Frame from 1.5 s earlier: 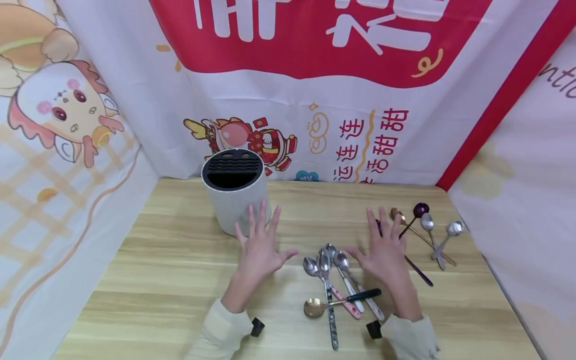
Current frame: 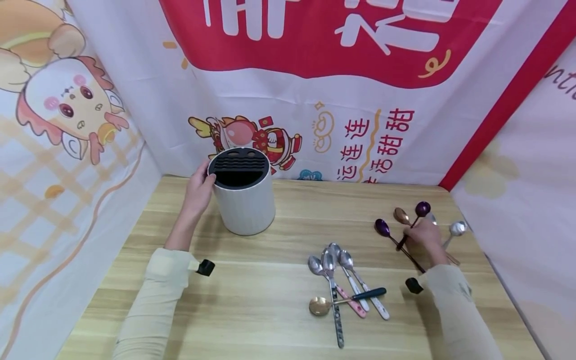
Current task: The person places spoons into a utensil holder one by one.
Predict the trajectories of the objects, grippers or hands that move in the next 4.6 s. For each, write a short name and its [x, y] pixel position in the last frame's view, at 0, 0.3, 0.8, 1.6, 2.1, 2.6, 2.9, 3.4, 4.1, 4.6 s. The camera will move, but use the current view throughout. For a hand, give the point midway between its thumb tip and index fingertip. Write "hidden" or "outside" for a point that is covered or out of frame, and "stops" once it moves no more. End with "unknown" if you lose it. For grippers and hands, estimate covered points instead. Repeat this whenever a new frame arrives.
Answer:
long purple metallic spoon: [412, 226] [412, 225] [417, 211] [407, 188] [395, 181] [378, 175] [372, 171] [357, 163] [327, 152] [315, 147]
right hand: [403, 235] [408, 232] [409, 216] [397, 200] [382, 192] [366, 188] [359, 184] [346, 176] [317, 166] [304, 161]

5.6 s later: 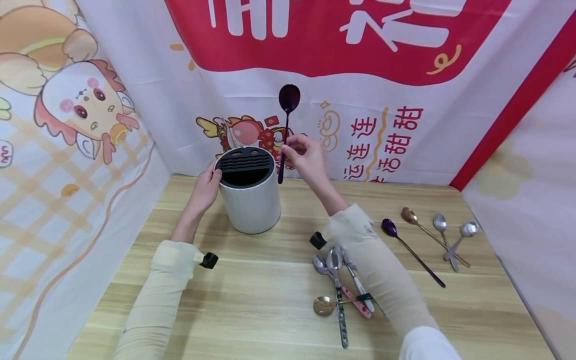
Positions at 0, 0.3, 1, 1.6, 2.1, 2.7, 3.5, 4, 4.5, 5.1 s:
long purple metallic spoon: [285, 134] [278, 130] [272, 129] [269, 138] [266, 146] [267, 150] stops
right hand: [277, 148] [271, 143] [264, 139] [263, 145] [259, 153] [256, 157] [282, 156] [311, 172] [333, 186] [359, 204]

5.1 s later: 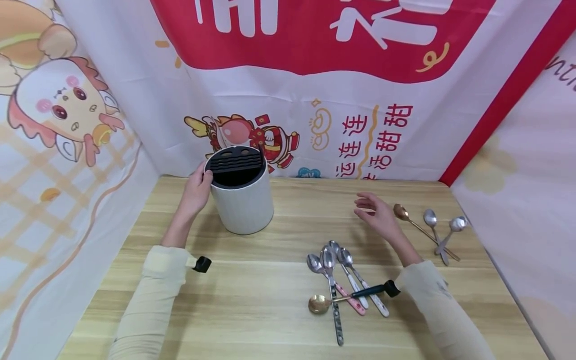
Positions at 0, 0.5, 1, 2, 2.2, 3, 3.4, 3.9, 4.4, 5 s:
long purple metallic spoon: [406, 250] [406, 250] [406, 250] [406, 255] [406, 255] [387, 248] [378, 244] [367, 239] [356, 230] [340, 219]
right hand: [351, 202] [368, 211] [377, 220] [380, 228] [380, 227] [372, 215] [366, 210] [361, 203] [355, 194] [341, 184]

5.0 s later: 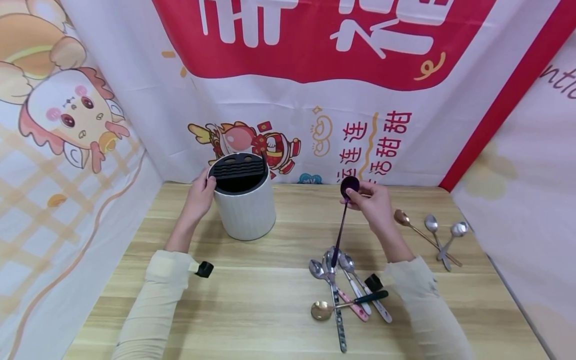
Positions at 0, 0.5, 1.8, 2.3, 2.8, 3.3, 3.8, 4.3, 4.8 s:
long purple metallic spoon: [342, 222] [326, 212] [294, 169] [286, 150] [275, 142] [264, 157] [254, 161] [250, 163] [248, 166]
right hand: [342, 189] [328, 178] [302, 137] [295, 119] [282, 111] [263, 128] [250, 146] [246, 153] [245, 160]

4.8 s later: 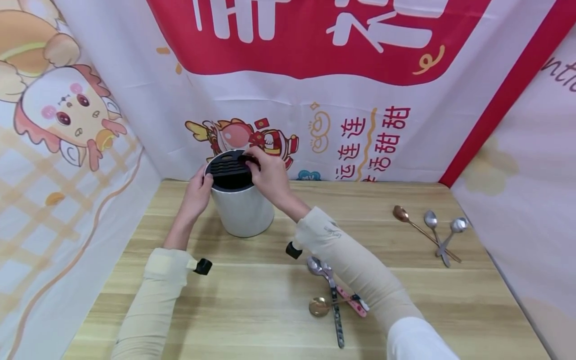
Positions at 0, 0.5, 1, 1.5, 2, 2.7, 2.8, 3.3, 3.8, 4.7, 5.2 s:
long purple metallic spoon: [245, 163] [246, 164] [247, 163] [250, 162] [260, 161] stops
right hand: [241, 157] [243, 161] [242, 157] [248, 156] [275, 154] [320, 167] [327, 170] [378, 183] [402, 199] [398, 213] [396, 213]

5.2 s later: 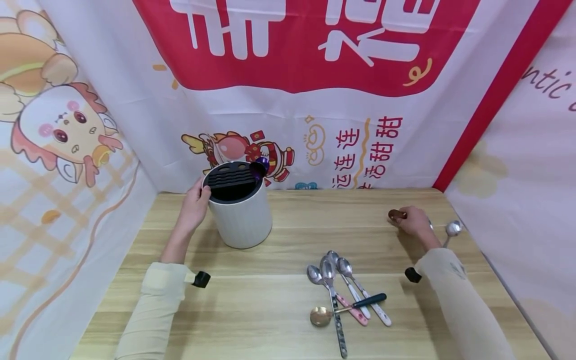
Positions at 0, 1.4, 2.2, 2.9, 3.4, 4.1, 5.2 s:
long copper spoon: [418, 242] [390, 232] [365, 216] [349, 208] [329, 199] [309, 191] [283, 175]
right hand: [393, 220] [379, 200] [362, 185] [349, 175] [333, 166] [312, 158] [290, 142]

